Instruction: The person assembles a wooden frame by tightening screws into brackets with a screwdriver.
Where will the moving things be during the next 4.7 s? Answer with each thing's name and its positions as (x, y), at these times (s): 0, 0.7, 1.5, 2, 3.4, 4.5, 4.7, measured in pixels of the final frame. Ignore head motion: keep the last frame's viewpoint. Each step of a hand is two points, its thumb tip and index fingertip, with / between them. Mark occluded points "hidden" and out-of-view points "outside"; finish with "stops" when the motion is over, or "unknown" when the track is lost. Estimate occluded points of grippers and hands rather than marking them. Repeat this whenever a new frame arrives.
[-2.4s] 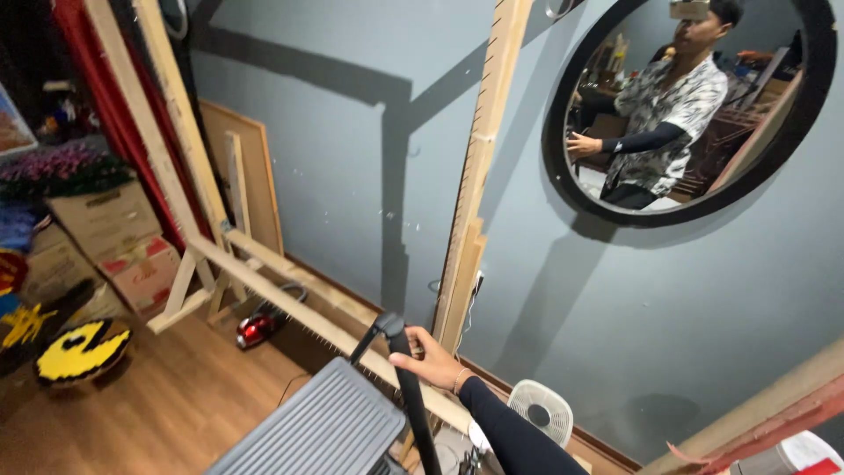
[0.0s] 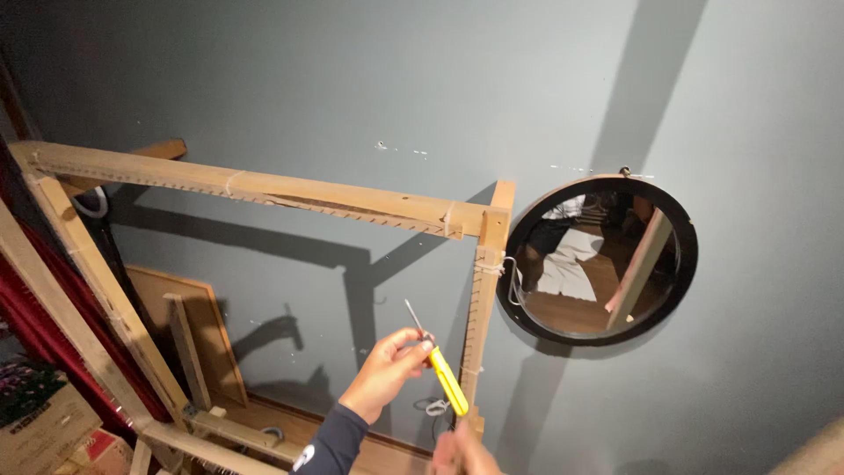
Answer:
yellow-handled screwdriver: (439, 362) (540, 262) (508, 264) (474, 269) (436, 279) (439, 264) (443, 258)
left hand: (427, 344)/(434, 343) (466, 257)/(466, 257) (469, 263)/(455, 267) (474, 251)/(466, 243) (424, 271)/(431, 267) (439, 261)/(443, 256) (445, 256)/(451, 248)
right hand: (476, 397)/(447, 416) (552, 271)/(547, 265) (513, 252)/(520, 232) (474, 252)/(472, 238) (438, 271)/(428, 235) (443, 268)/(435, 233) (443, 261)/(449, 249)

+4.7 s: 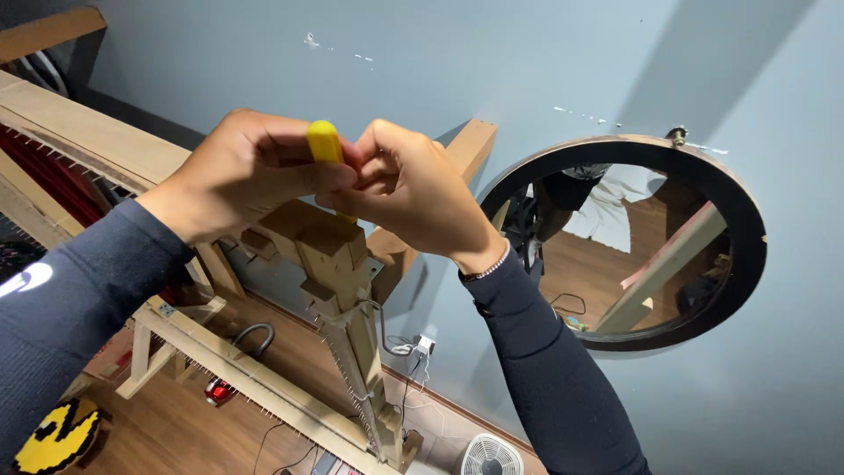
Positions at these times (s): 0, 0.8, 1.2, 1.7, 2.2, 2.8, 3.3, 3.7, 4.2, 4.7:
yellow-handled screwdriver: (335, 185) (469, 179) (488, 175) (483, 169) (480, 166) (472, 160) (477, 151) (471, 146) (464, 148) (462, 164)
left hand: (340, 181)/(361, 162) (474, 156)/(475, 143) (483, 173)/(495, 167) (497, 170)/(482, 161) (492, 171)/(491, 166) (484, 159)/(480, 160) (482, 154)/(482, 152) (479, 151)/(466, 147) (476, 156)/(474, 150) (467, 171)/(472, 166)
right hand: (331, 193)/(350, 168) (476, 112)/(487, 119) (493, 119)/(504, 130) (487, 127)/(490, 129) (485, 138)/(473, 124) (479, 123)/(466, 111) (484, 113)/(479, 108) (473, 118)/(477, 104) (468, 117)/(461, 99) (465, 133)/(452, 109)

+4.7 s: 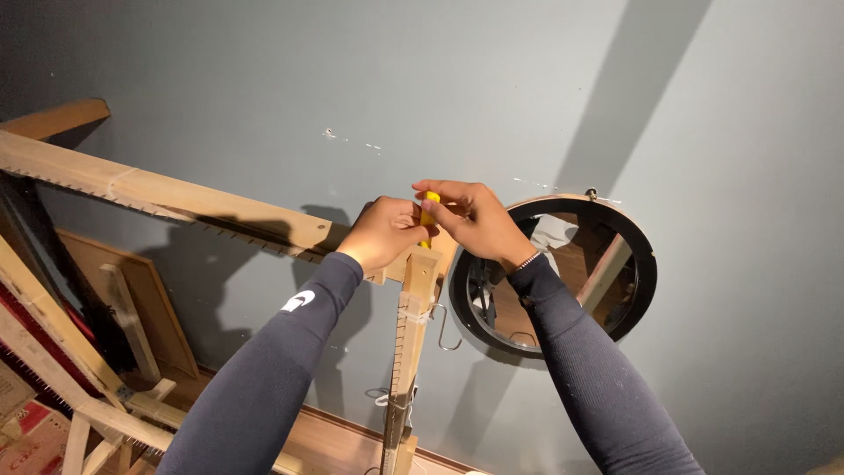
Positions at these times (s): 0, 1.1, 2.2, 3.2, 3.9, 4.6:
left hand: (431, 232)/(436, 228) (432, 243)/(430, 231) (438, 234)/(416, 233) (427, 230)/(431, 229) (419, 226)/(416, 227) (416, 233)/(417, 227)
right hand: (425, 204)/(413, 188) (423, 209)/(424, 199) (424, 200)/(437, 190) (419, 203)/(412, 192) (403, 200)/(398, 178) (407, 200)/(406, 181)

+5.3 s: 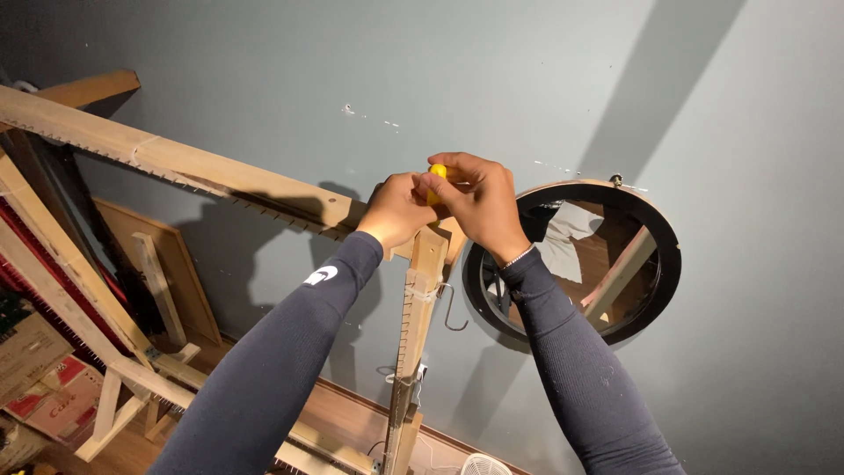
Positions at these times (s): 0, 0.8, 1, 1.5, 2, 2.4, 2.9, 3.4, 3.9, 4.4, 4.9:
yellow-handled screwdriver: (433, 197) (430, 217) (434, 237) (439, 299) (428, 263) (432, 228) (426, 221) (432, 215) (434, 212) (423, 207) (413, 207)
left hand: (445, 209)/(437, 200) (430, 224)/(434, 215) (433, 246)/(436, 245) (437, 305)/(444, 299) (421, 271)/(430, 262) (429, 238)/(438, 232) (428, 227)/(437, 222) (437, 224)/(444, 214) (434, 219)/(440, 209) (441, 217)/(432, 196) (447, 214)/(406, 210)
right hand: (428, 177)/(431, 162) (428, 188)/(429, 173) (425, 211)/(435, 197) (432, 272)/(440, 259) (425, 240)/(420, 220) (426, 207)/(421, 183) (426, 197)/(416, 175) (428, 196)/(420, 169) (437, 187)/(426, 161) (440, 266)/(434, 258) (423, 277)/(416, 272)

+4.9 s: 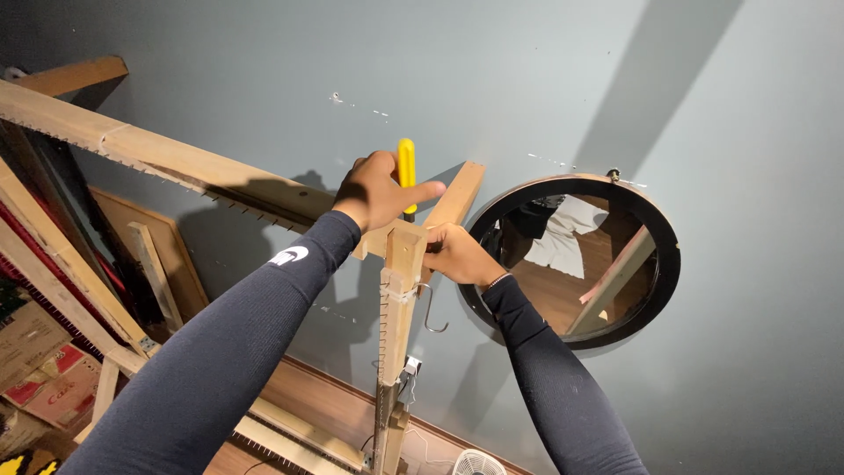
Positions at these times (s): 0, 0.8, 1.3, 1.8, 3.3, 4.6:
yellow-handled screwdriver: (407, 186) (315, 166) (301, 192) (297, 188) (525, 263) (651, 388)
metal screw: hidden (413, 180) (340, 198) hidden (317, 278) (317, 278)
left hand: (441, 193)/(400, 190) (348, 132)/(334, 152) (314, 161)/(318, 169) (290, 170)/(314, 161) (444, 312)/(420, 310) unknown
right hand: (417, 259)/(410, 255) (417, 193)/(405, 177) (362, 198)/(356, 194) (356, 208)/(351, 204) (539, 276)/(522, 266) (662, 409)/(652, 391)

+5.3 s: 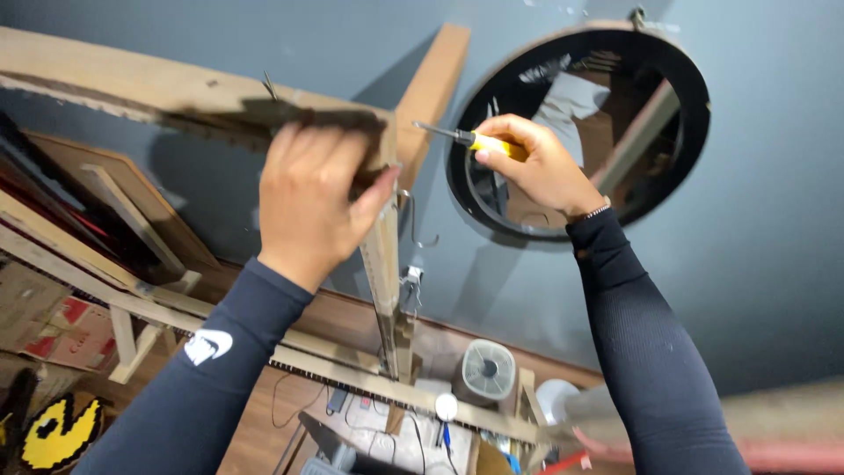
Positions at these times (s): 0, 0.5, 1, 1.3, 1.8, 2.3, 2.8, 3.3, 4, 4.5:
yellow-handled screwdriver: (477, 141) (408, 105) (389, 87) (377, 90) (330, 109) (308, 144) (317, 151) (322, 152) (331, 162) (336, 160)
left hand: (391, 170)/(373, 131) (365, 129)/(336, 116) (352, 89)/(326, 90) (358, 128)/(322, 111) (303, 168)/(270, 133) (271, 208)/(229, 168) (268, 213)/(221, 174) (268, 211)/(222, 175) (263, 205)/(233, 170) (271, 198)/(241, 162)
right hand: (479, 159)/(477, 140) (413, 115)/(404, 105) (397, 97)/(386, 85) (382, 97)/(371, 90) (336, 119)/(327, 112) (316, 153)/(303, 143) (326, 160)/(310, 149) (333, 160)/(318, 146) (341, 161)/(326, 161) (348, 159)/(328, 157)

